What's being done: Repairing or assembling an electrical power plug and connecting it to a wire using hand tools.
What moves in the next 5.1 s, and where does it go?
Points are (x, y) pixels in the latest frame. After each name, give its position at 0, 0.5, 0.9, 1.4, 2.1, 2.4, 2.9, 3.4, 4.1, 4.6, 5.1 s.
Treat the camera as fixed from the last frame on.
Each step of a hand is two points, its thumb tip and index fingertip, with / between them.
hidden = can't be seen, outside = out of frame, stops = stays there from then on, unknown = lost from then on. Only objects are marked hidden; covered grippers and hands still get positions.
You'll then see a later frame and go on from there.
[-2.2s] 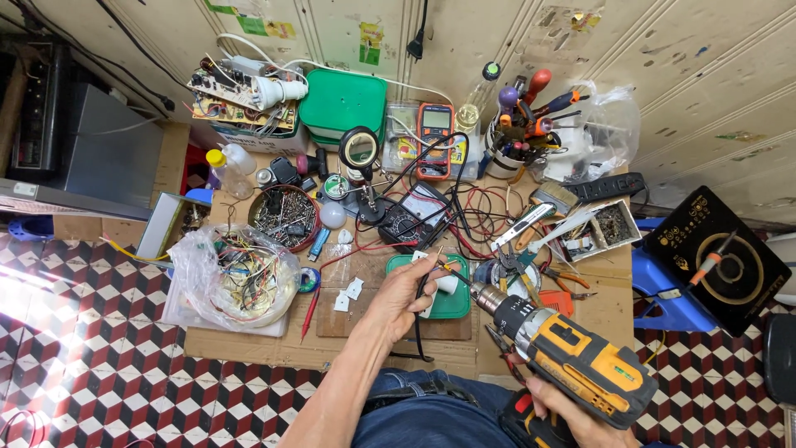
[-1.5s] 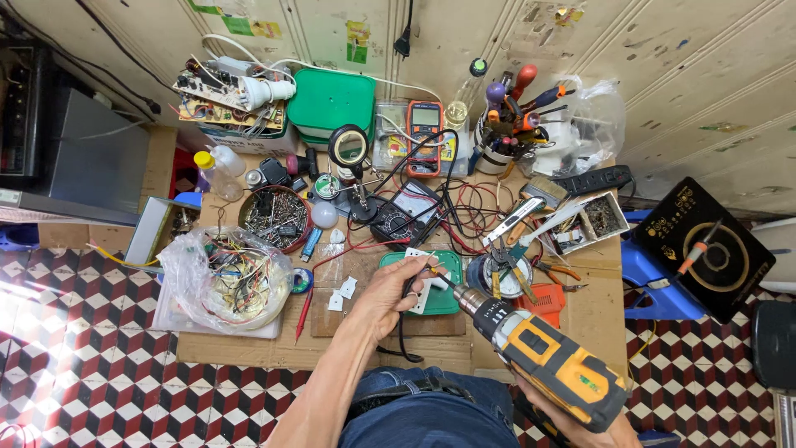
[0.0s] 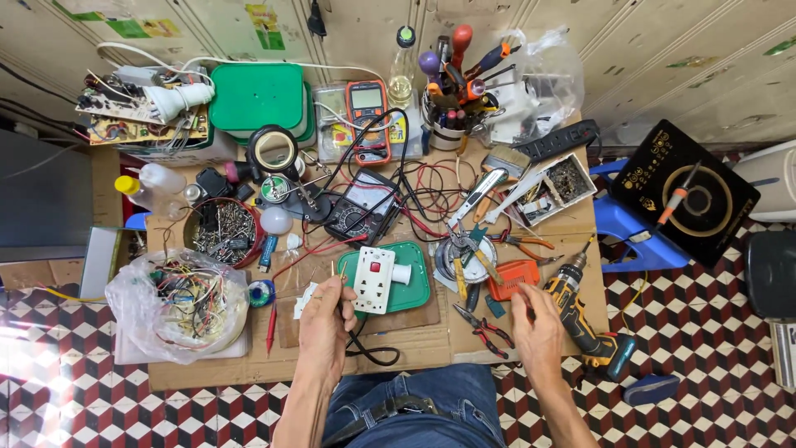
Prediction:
black power cable with stripped ends: (361, 350) (334, 367) (324, 386) (325, 387) (366, 375) (365, 367) (366, 348) (361, 356) (351, 357) stops
black-handled scraping blade: (473, 296) (473, 296) (473, 296) (473, 296) (473, 296) (477, 297) (453, 343) (408, 341) (406, 339) (403, 338) (401, 333)
left hand: (331, 282)/(343, 285) (284, 307)/(295, 304) (256, 338)/(264, 333) (263, 341)/(272, 337) (329, 306)/(338, 304) (334, 301)/(345, 296) (345, 286)/(359, 284) (336, 290)/(354, 289) (340, 290)/(356, 293) (343, 290)/(356, 297) (342, 285)/(361, 283)
right hand: (520, 298)/(524, 285) (499, 245)/(504, 229) (449, 245)/(447, 241) (492, 273)/(492, 272) (481, 303)/(489, 298) (473, 308)/(481, 309) (462, 370)/(463, 331) (408, 356)/(406, 325) (409, 355)/(406, 323) (406, 354)/(404, 322) (406, 350)/(404, 317)

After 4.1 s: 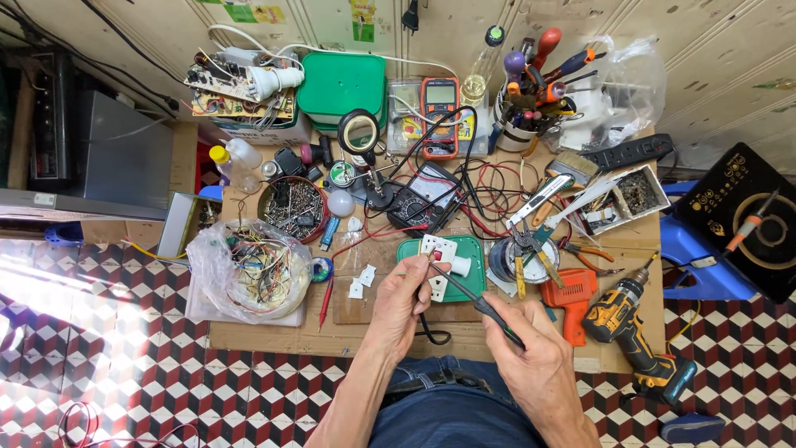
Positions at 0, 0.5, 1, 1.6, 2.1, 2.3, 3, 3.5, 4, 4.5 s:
black power cable with stripped ends: (424, 324) (425, 322) (426, 322) (441, 319) (443, 321) (443, 321) (445, 317) (436, 336) (433, 327) (431, 326)
black-handled scraping blade: (486, 309) (485, 307) (481, 303) (487, 306) (491, 310) (492, 311) (518, 302) (500, 294) stops
left hand: (418, 259)/(431, 265) (421, 259)/(432, 268) (421, 255)/(436, 256) (432, 253)/(445, 257) (435, 257)/(450, 260) (437, 258)/(451, 262) (440, 267)/(452, 253) (440, 262)/(449, 261) stops
right hand: (487, 325)/(487, 294) (486, 324)/(486, 293) (484, 320)/(485, 289) (486, 319)/(489, 295) (488, 321)/(491, 303) (489, 322)/(491, 305) (517, 313)/(514, 299) (501, 310)/(505, 288) (502, 314)/(506, 290) (507, 314)/(506, 288)

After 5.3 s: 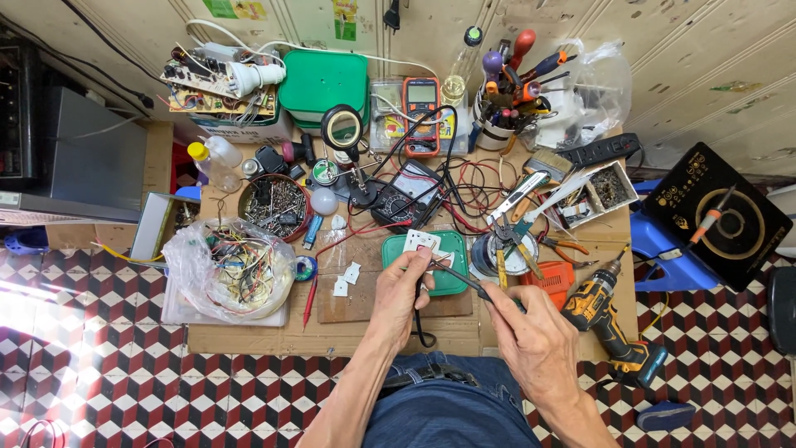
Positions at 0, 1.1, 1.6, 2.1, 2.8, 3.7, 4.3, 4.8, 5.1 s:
black power cable with stripped ends: (418, 320) (423, 319) (423, 305) (447, 298) (469, 325) (392, 343) (429, 326) (433, 323) (454, 300)
black-handled scraping blade: (480, 290) (478, 301) (502, 310) (510, 289) stops
left hand: (425, 253)/(437, 261) (425, 254)/(439, 262) (397, 253)/(407, 253) (405, 265)/(412, 269) (455, 302)/(452, 286) (370, 312)/(379, 302) (419, 297)/(423, 291) (410, 289)/(407, 276) (431, 274)/(429, 260)
right hand: (490, 309)/(488, 282) (481, 316)/(483, 288) (505, 324)/(511, 311) (462, 309)/(467, 285) (468, 333)/(464, 325) (409, 324)/(401, 314) (479, 256)/(518, 237) (574, 266)/(568, 275) (543, 300)/(541, 299)

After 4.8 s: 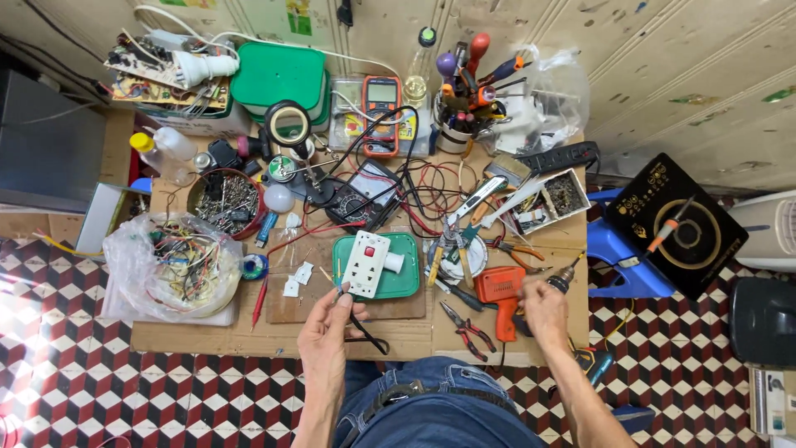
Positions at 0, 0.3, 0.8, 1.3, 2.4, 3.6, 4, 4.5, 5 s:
black power cable with stripped ends: (368, 336) (391, 313) (394, 329) (387, 327) (364, 343) (359, 321) (354, 322) (357, 323) (364, 318)
orange-handled wire cutters: (516, 250) (516, 250) (516, 250) (540, 264) (427, 330) (398, 342) (406, 337) (414, 339) (415, 334)
left hand: (346, 301)/(347, 287) (368, 286)/(370, 271) (392, 292)/(391, 280) (374, 290)/(380, 278) (366, 311)/(372, 300) (364, 325)/(368, 310) (361, 324)/(365, 310) (365, 323)/(368, 307) (373, 319)/(375, 303)
right hand: (526, 280)/(521, 288) (496, 313)/(495, 311) (504, 255)/(511, 235) (548, 255)/(548, 247) (415, 342)/(416, 345) (394, 341)/(405, 369) (397, 335)/(417, 363) (399, 334)/(412, 362) (398, 338)/(424, 360)

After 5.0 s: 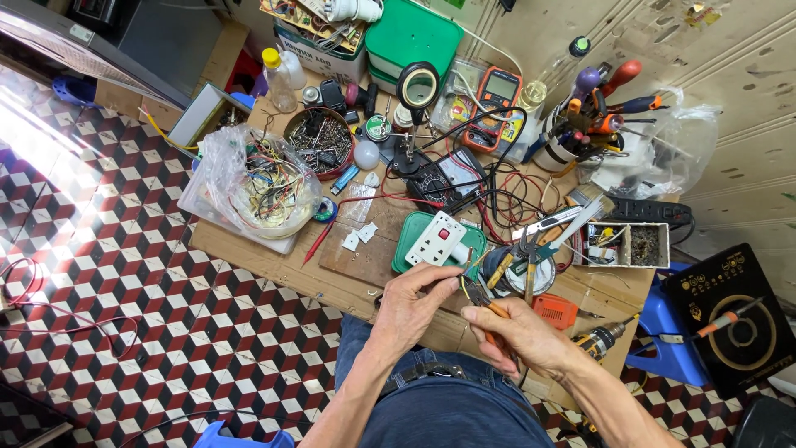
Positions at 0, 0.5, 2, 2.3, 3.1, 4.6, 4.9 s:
black power cable with stripped ends: (445, 281) (436, 315) (374, 309) (369, 309) (358, 304) (350, 300) (349, 302)
orange-handled wire cutters: (490, 312) (534, 302) (557, 288) stops
left hand: (455, 285)/(460, 271) (452, 283)/(452, 269) (361, 250)/(353, 230) (361, 243)/(359, 230) (345, 242)/(363, 232) (345, 250)/(361, 232) (346, 251)/(362, 234)
right hand: (468, 312)/(487, 341) (514, 286)/(512, 313) (392, 317)/(390, 311) (386, 316)/(384, 310) (401, 271)/(402, 262) (372, 276)/(372, 262) (370, 280)/(375, 264)

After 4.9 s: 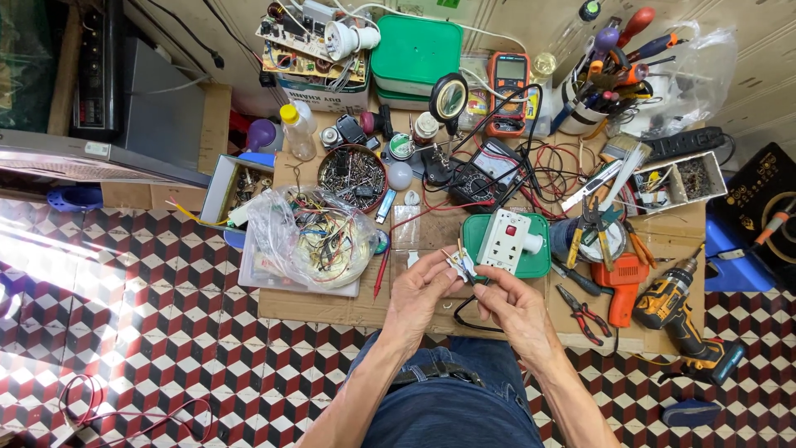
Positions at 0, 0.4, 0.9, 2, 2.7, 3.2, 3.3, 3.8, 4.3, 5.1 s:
black power cable with stripped ends: (463, 319) (461, 319) (459, 314) (479, 314) (487, 322) (492, 316) (474, 318) (475, 318) (475, 317) (465, 320)
white plug casing half: (461, 265) (464, 267) (459, 272) (464, 279) (469, 291) (466, 283) (465, 283) (473, 289) (475, 292) (468, 276)
left hand: (452, 271)/(454, 249) (456, 270)/(458, 254) (447, 267)/(451, 257) (458, 276)/(458, 262) (459, 282)/(461, 274) (457, 278)/(462, 274) (457, 278)/(461, 270) (458, 277)/(466, 277) (465, 276)/(474, 272) (461, 267)/(463, 262)
right hand: (478, 291)/(472, 274) (478, 293)/(472, 276) (471, 296)/(463, 281) (474, 263)/(470, 257) (470, 272)/(465, 265) (468, 267)/(468, 262) (469, 265)/(467, 267) (476, 270)/(474, 279) (478, 268)/(474, 278) (484, 290)/(476, 276)

